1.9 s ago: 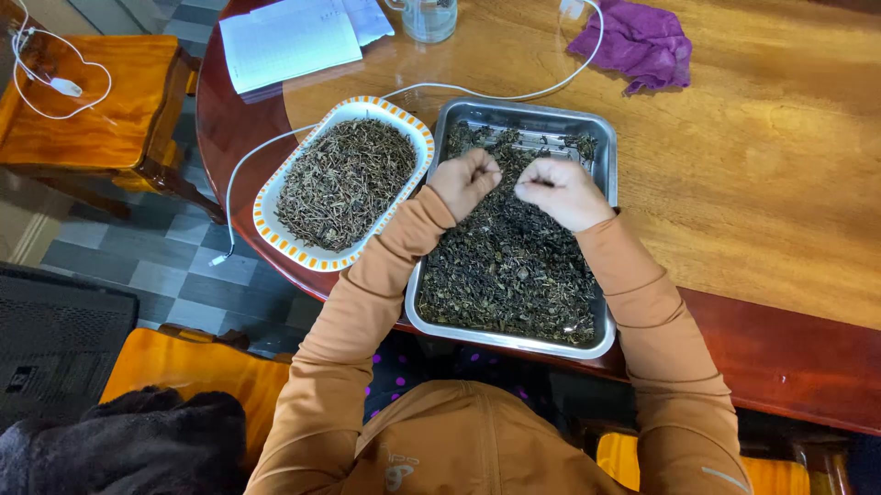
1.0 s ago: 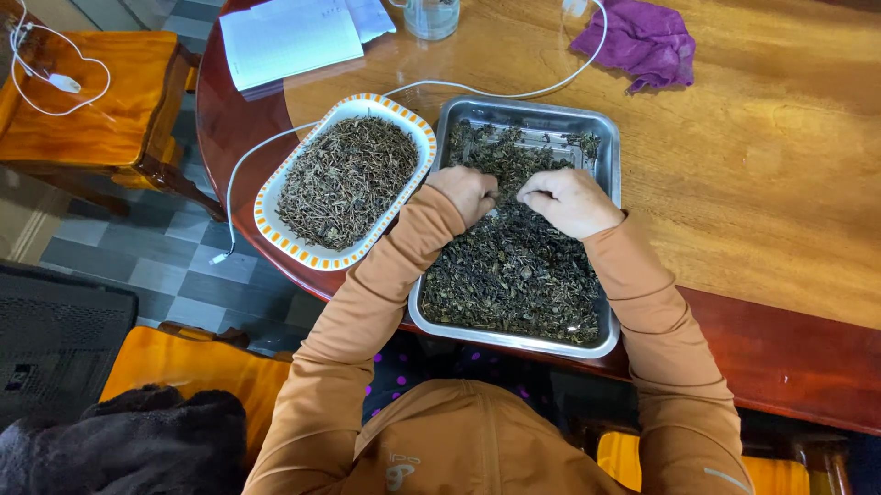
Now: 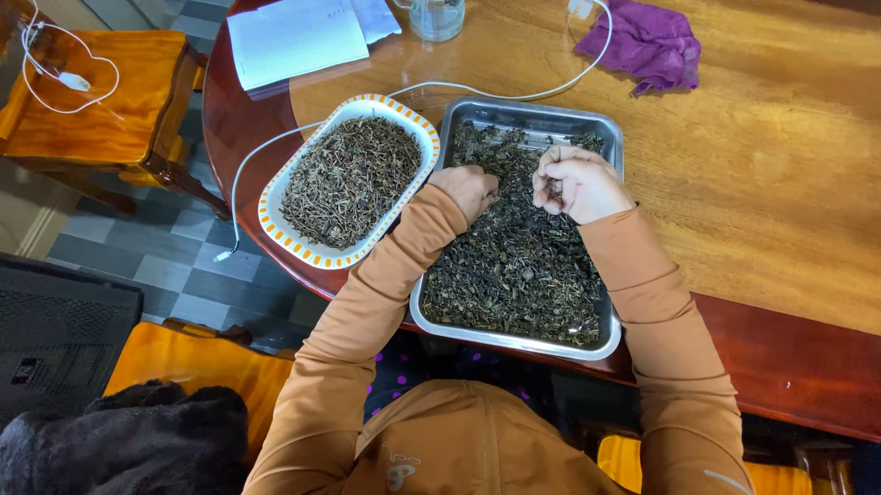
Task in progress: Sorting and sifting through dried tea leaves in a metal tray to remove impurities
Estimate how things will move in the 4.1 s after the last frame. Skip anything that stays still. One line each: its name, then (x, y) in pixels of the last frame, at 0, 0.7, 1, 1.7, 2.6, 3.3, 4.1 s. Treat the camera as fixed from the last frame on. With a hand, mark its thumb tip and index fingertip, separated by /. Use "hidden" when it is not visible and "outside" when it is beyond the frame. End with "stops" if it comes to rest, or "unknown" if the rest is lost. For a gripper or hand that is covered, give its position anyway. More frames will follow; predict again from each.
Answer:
left hand: (490, 197)/(487, 197) (483, 158)/(491, 149) (497, 171)/(504, 161) (520, 220)/(532, 221) (501, 208)/(502, 207) (503, 205)/(506, 202) (497, 176)/(505, 175)
right hand: (547, 168)/(540, 168) (553, 188)/(540, 194) (521, 204)/(518, 200) (566, 191)/(551, 193) (553, 210)/(550, 205) (546, 193)/(546, 188) (561, 196)/(557, 184)

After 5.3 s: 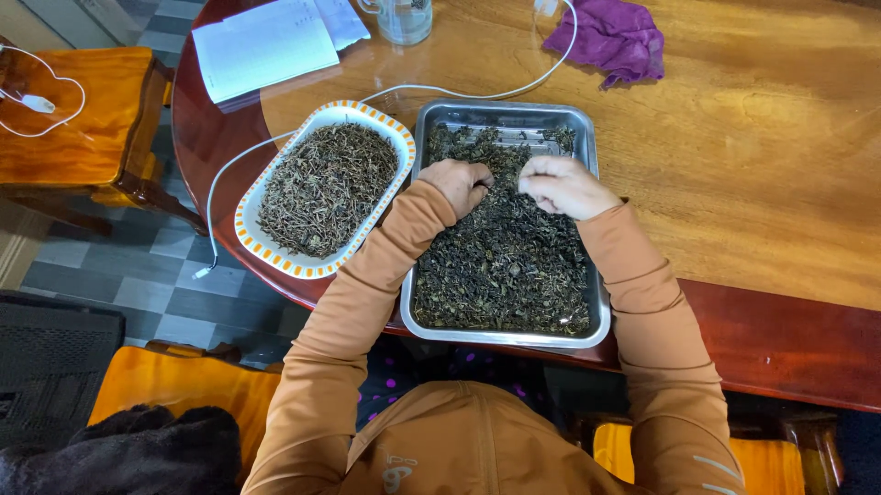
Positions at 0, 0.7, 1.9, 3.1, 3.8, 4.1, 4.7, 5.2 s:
left hand: (485, 189)/(488, 186) (509, 205)/(516, 200) (476, 172)/(481, 163) (478, 182)/(482, 178) (471, 163)/(480, 159) (471, 162)/(479, 159) (478, 187)/(486, 176) (469, 146)/(478, 133)
right hand: (523, 181)/(521, 190) (562, 159)/(562, 149) (529, 160)/(527, 162) (527, 160)/(528, 162) (528, 190)/(523, 193) (498, 174)/(505, 171) (526, 154)/(523, 149) (509, 180)/(506, 178)

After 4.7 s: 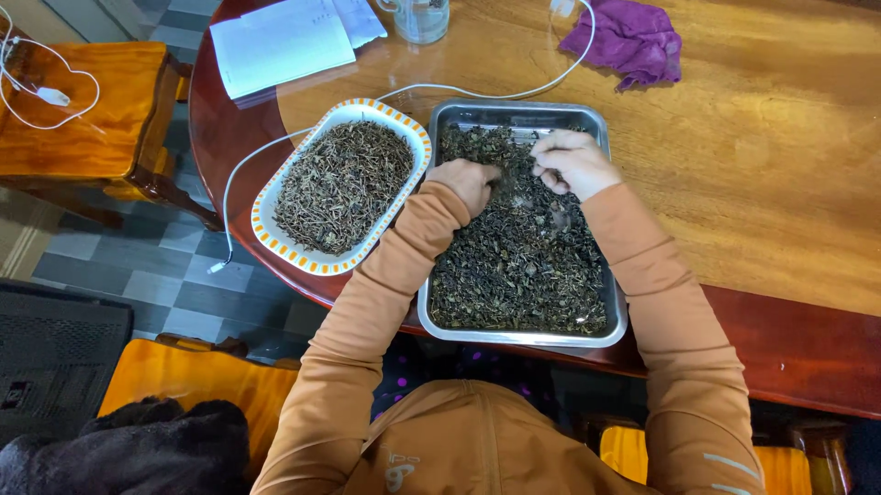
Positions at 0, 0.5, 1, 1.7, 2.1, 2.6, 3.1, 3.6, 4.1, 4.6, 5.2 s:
left hand: (489, 189)/(496, 179) (480, 148)/(490, 135) (464, 121)/(480, 113) (494, 157)/(497, 150) (491, 173)/(497, 168) (495, 170)/(503, 164) (489, 173)/(500, 168) (493, 183)/(503, 182) (494, 186)/(503, 183) (496, 189)/(506, 181) (495, 183)/(505, 176)
right hand: (537, 157)/(534, 152) (520, 183)/(517, 180) (469, 187)/(475, 185) (509, 184)/(504, 175) (532, 169)/(530, 161) (502, 214)/(503, 208) (549, 161)/(540, 165) (548, 170)/(536, 167) (530, 177)/(528, 174) (549, 148)/(549, 155) (546, 172)/(541, 168)

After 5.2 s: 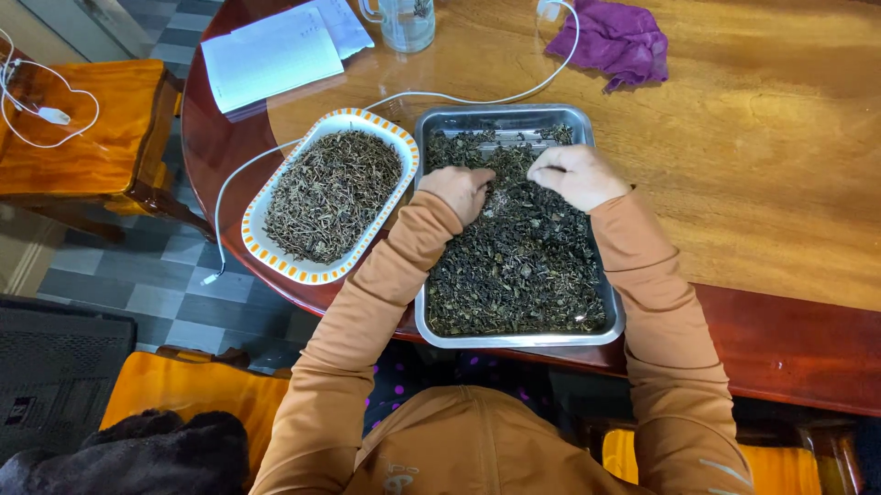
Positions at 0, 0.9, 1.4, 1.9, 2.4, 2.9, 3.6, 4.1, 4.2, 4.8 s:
left hand: (485, 185)/(495, 178) (459, 127)/(461, 113) (476, 138)/(480, 126) (487, 199)/(488, 191) (473, 157)/(482, 151) (479, 157)/(483, 149) (478, 169)/(484, 163) (479, 180)/(486, 175) (485, 182)/(490, 177) (488, 190)/(483, 190)
right hand: (534, 173)/(529, 169) (513, 182)/(510, 184) (504, 201)/(501, 200) (511, 206)/(512, 196) (528, 183)/(526, 175) (489, 179)/(489, 174) (517, 235)/(519, 234) (518, 203)/(518, 203) (520, 186)/(519, 186) (529, 177)/(526, 168)

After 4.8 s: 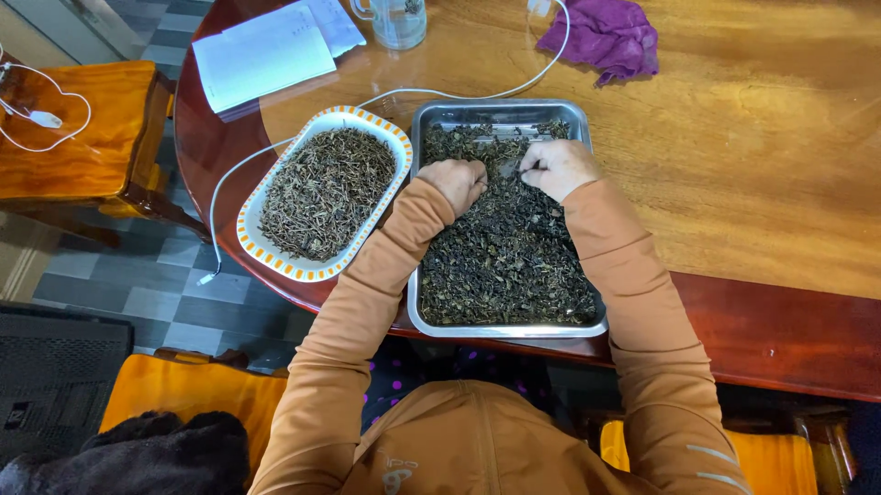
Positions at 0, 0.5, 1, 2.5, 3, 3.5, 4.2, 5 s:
left hand: (484, 186)/(478, 186) (479, 162)/(479, 166) (486, 172)/(483, 155) (346, 398)/(339, 408) (469, 354)/(491, 367) (463, 178)/(484, 179) (452, 142)/(465, 129) (457, 164)/(456, 154)
right hand: (524, 173)/(521, 163) (524, 170)/(521, 159) (515, 173)/(512, 166) (504, 166)/(506, 160) (529, 140)/(531, 144) (518, 165)/(518, 159) (538, 141)/(544, 141) (536, 165)/(523, 167)

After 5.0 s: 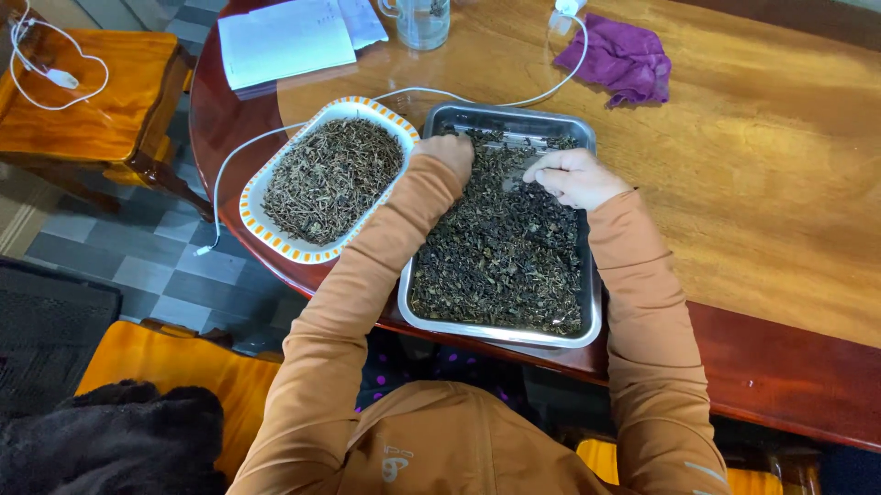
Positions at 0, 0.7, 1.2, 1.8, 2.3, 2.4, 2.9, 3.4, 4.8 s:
left hand: (460, 164)/(460, 155) (467, 168)/(475, 160) (467, 168)/(473, 162) (476, 212)/(479, 207) (477, 202)/(476, 201) (479, 192)/(476, 189) (454, 147)/(459, 146) (437, 130)/(443, 145) (438, 120)/(447, 136)
right hand: (537, 173)/(524, 174) (503, 197)/(495, 184) (511, 192)/(511, 182) (547, 145)/(542, 149) (516, 181)/(504, 180) (497, 191)/(491, 190) (506, 176)/(506, 179) (487, 199)/(483, 195) (446, 185)/(449, 174)

